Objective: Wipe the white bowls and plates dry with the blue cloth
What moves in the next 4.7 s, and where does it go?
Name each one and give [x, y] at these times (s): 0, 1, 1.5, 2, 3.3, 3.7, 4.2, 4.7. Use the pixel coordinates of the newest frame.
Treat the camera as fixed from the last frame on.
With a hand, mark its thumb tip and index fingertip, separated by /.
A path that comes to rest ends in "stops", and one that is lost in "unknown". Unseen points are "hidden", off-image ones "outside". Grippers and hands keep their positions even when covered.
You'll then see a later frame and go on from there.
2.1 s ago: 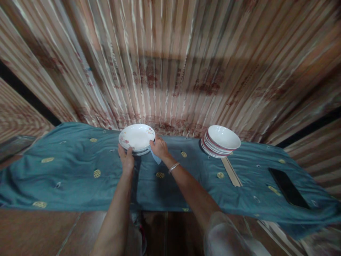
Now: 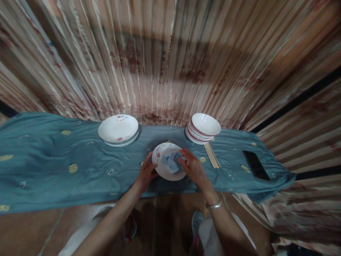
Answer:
blue cloth: [174, 161] [158, 153] [174, 146] [184, 162] [183, 151] [173, 172] [157, 162] [163, 146]
right hand: [180, 159]/[177, 151] [158, 161]/[152, 155] [171, 154]/[165, 150] [181, 169]/[177, 168] [178, 158]/[174, 155] [175, 176]/[172, 174] [159, 166]/[154, 160] [166, 148]/[162, 144]

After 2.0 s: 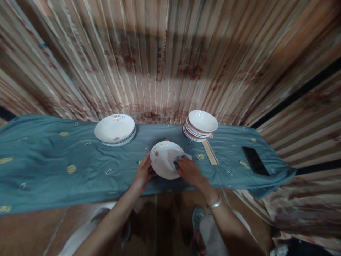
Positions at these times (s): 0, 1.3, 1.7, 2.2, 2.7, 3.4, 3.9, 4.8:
blue cloth: [182, 160] [181, 150] [170, 171] [154, 161] [160, 145] [182, 157] [182, 168] [160, 152]
right hand: [179, 167]/[175, 167] [176, 157]/[172, 154] [173, 175]/[170, 173] [156, 165]/[150, 159] [163, 147]/[159, 143] [184, 157]/[183, 159] [183, 172]/[183, 176] [164, 154]/[159, 148]

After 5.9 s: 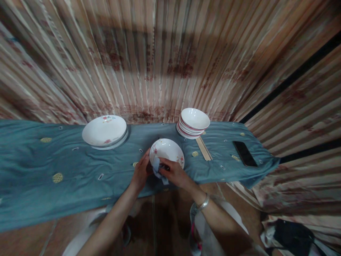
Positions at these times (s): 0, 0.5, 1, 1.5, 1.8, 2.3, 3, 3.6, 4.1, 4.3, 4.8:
blue cloth: [159, 168] [154, 150] [155, 174] [154, 158] [157, 148] [181, 151] [158, 162] [174, 159] [161, 168] [160, 162] [151, 148]
left hand: [151, 155]/[152, 149] [148, 154]/[152, 149] [145, 152]/[153, 149] [150, 154]/[152, 150] [157, 160]/[152, 149] stops
right hand: [159, 170]/[154, 160] [156, 150]/[153, 147] [160, 175]/[152, 171] [156, 161]/[149, 158] [159, 152]/[154, 146] [177, 157]/[172, 155] [161, 166]/[156, 164] [176, 163]/[173, 160] [164, 172]/[159, 171] [162, 161]/[159, 158] [156, 155]/[149, 147]

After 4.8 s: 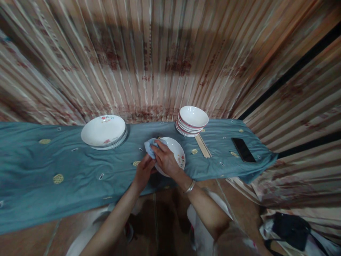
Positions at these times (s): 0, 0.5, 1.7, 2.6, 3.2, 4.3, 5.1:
blue cloth: [150, 147] [167, 139] [154, 146] [159, 173] [180, 164] [156, 167] [175, 159]
left hand: [159, 159]/[155, 148] [158, 160]/[153, 148] [158, 160]/[153, 149] [152, 155]/[155, 148] [157, 158]/[151, 148] stops
right hand: [156, 154]/[149, 146] [170, 141]/[167, 138] [157, 148]/[153, 141] [160, 175]/[158, 175] [183, 172]/[176, 170] [157, 171]/[152, 165] [175, 162]/[173, 161]

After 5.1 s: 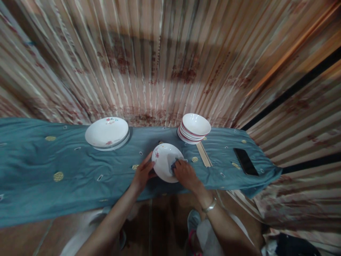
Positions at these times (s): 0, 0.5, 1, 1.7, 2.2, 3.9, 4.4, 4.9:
blue cloth: [175, 166] [159, 174] [153, 160] [171, 150] [181, 166] [159, 177] [185, 165] [192, 162]
left hand: [156, 161]/[153, 152] [158, 160]/[154, 152] [152, 155]/[157, 155] [162, 167]/[155, 153] [163, 166]/[155, 152] [154, 158]/[157, 153] [158, 165]/[156, 155] [172, 183]/[176, 183]
right hand: [174, 168]/[172, 167] [161, 177]/[160, 180] [155, 165]/[152, 154] [176, 152]/[173, 149] [187, 167]/[184, 170] [162, 177]/[159, 180] [182, 164]/[180, 160] [189, 160]/[187, 155]

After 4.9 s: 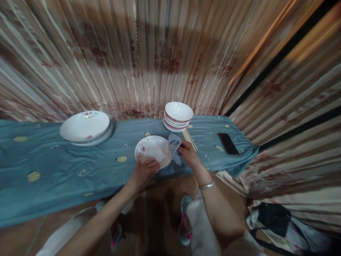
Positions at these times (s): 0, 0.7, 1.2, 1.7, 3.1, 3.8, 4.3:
blue cloth: [175, 148] [177, 139] [148, 136] [159, 136] [157, 142] [157, 151] [151, 143]
white floral plate: [153, 152] [152, 147] [151, 144] [147, 149] stops
left hand: [158, 171]/[162, 170] [142, 149]/[143, 151] [141, 150]/[139, 151] [134, 149]/[137, 147] [133, 147]/[139, 141] [131, 147]/[137, 142] [133, 146]/[140, 141]
right hand: [172, 145]/[170, 142] [176, 136]/[174, 134] [137, 156]/[134, 142] [159, 141]/[159, 129] [147, 156]/[149, 142] [150, 171]/[149, 158] [142, 164]/[142, 147]

